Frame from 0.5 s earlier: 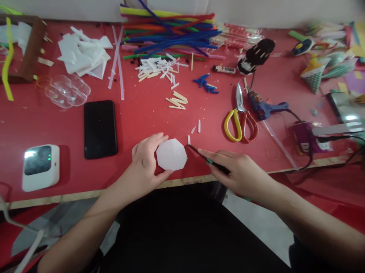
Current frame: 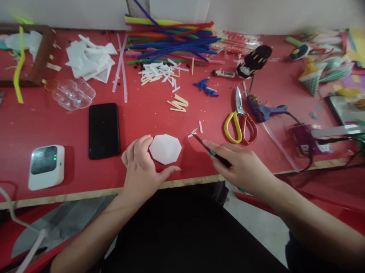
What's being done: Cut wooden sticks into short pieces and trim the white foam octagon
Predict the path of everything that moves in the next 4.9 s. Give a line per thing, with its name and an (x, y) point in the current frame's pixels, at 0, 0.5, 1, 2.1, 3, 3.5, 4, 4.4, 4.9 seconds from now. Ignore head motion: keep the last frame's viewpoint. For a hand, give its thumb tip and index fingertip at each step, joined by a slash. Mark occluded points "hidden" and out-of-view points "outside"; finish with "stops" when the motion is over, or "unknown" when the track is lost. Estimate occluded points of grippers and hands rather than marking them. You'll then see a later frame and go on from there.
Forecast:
black and green utility knife: (223, 161) (221, 158) (225, 154) (222, 145) (210, 156) (207, 159) stops
left hand: (179, 168)/(152, 136) (171, 163)/(160, 137) (179, 170)/(156, 136) (173, 164)/(164, 134) (180, 168)/(181, 154) (177, 163)/(177, 152) stops
right hand: (215, 157)/(203, 142) (213, 155)/(201, 143) (217, 150)/(206, 137) (222, 142)/(206, 131) (202, 154)/(191, 138) (199, 156)/(187, 143) (199, 156)/(186, 145) stops

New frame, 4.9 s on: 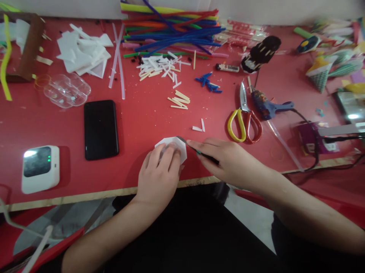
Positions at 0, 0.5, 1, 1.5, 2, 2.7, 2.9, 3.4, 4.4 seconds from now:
black and green utility knife: (210, 159) (209, 156) (207, 156) (206, 157) (209, 161) (214, 169) (218, 172) (225, 168) (221, 161)
left hand: (179, 163)/(179, 151) (179, 163)/(179, 151) (177, 162)/(179, 152) (175, 162)/(181, 149) (176, 162)/(181, 148) (178, 162)/(182, 148) (179, 163)/(182, 149) (176, 175)/(155, 135) (176, 166)/(169, 139)
right hand: (201, 155)/(185, 143) (202, 152)/(184, 142) (200, 152)/(183, 143) (198, 153)/(183, 144) (200, 157)/(185, 147) (207, 162)/(189, 149) (211, 167)/(194, 152) (216, 165)/(201, 150) (213, 159)/(199, 142)

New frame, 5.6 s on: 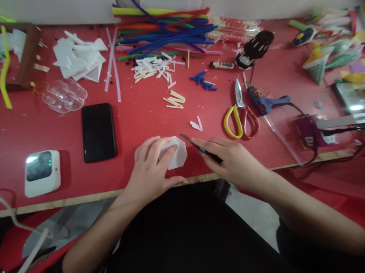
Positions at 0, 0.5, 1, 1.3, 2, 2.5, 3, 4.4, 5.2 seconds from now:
white foam octagon: (173, 152) (173, 152) (172, 151) (172, 151) (165, 145) (174, 141) (174, 151) (171, 144) (168, 143)
black and green utility knife: (213, 156) (209, 155) (214, 149) (219, 152) (220, 151) (220, 151) (220, 151) (220, 151) (205, 151)
left hand: (186, 176)/(175, 146) (175, 163)/(178, 151) (177, 167)/(167, 134) (185, 171)/(161, 130) (175, 160)/(152, 133) (175, 158)/(157, 129) (185, 176)/(176, 137) (174, 158)/(180, 144) (178, 157)/(175, 138)
right hand: (205, 154)/(191, 139) (200, 153)/(186, 142) (207, 146)/(194, 132) (211, 148)/(200, 136) (212, 148)/(201, 133) (212, 147)/(201, 132) (212, 147)/(200, 133) (211, 148)/(200, 134) (197, 148)/(184, 136)

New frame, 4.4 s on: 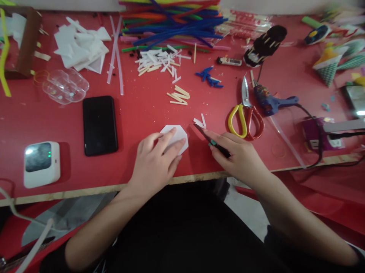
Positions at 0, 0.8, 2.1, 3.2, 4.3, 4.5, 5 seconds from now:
black and green utility knife: (223, 150) (207, 149) (201, 149) (200, 152) (214, 170) (219, 170) (229, 158)
left hand: (176, 155)/(183, 141) (180, 154)/(178, 135) (174, 148)/(178, 135) (175, 147)/(177, 135) (176, 149)/(175, 135) (176, 149)/(175, 134) (171, 152)/(162, 132)
right hand: (214, 147)/(204, 131) (200, 146)/(187, 133) (196, 146)/(183, 133) (192, 147)/(182, 136) (206, 163)/(194, 149) (211, 165)/(197, 150) (223, 155)/(209, 140)

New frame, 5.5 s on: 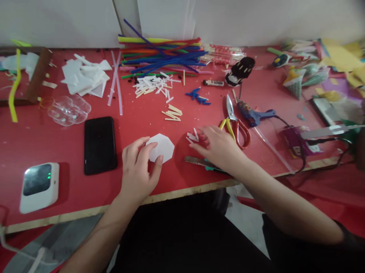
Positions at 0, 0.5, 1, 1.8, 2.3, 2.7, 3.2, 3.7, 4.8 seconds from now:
white foam octagon: (160, 148) (160, 148) (160, 149) (157, 147) (162, 161) (164, 160) stops
black and green utility knife: (214, 166) (214, 166) (214, 166) (214, 166) (220, 160) (201, 165) (198, 168) (198, 171) (199, 171)
small bunch of white foam offcuts: (193, 136) (189, 133) (187, 126) hidden hidden hidden hidden hidden hidden
left hand: (159, 157)/(157, 144) (156, 156)/(156, 146) (154, 155)/(152, 145) (163, 158)/(145, 137) (175, 173)/(152, 150) (171, 171)/(169, 156) (170, 172)/(175, 157) (172, 170)/(173, 154) (173, 169)/(175, 156)
right hand: (195, 142)/(196, 131) (192, 138)/(190, 137) (189, 129)/(185, 128) (191, 119)/(193, 119) (214, 160)/(217, 157) (199, 164)/(184, 151) (197, 168)/(180, 150) (196, 170)/(178, 154) (196, 169)/(176, 155)

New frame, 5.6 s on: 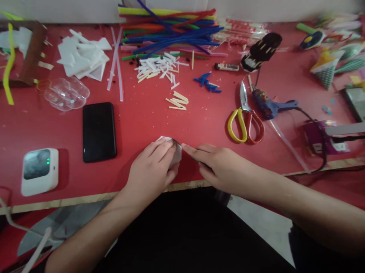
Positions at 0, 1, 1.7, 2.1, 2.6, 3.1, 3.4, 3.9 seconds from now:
white foam octagon: (168, 151) (167, 152) (160, 146) (159, 144) (168, 144) (158, 143) (160, 145) (164, 147)
black and green utility knife: (205, 166) (226, 150) (224, 154) stops
thin white foam sliver: hidden (189, 148) (178, 123) hidden hidden hidden hidden hidden
left hand: (174, 161)/(177, 147) (181, 164)/(170, 134) (172, 163)/(149, 134) (169, 159)/(143, 132) (183, 173)/(137, 138) (157, 145)/(152, 144) (157, 149)/(157, 148) (153, 153)/(166, 153)
right hand: (202, 164)/(180, 146) (218, 154)/(208, 139) (183, 121)/(181, 126) (171, 60)/(167, 65) (182, 143)/(181, 132) (187, 146)/(194, 156) (181, 148)/(187, 123) (179, 155)/(176, 159)

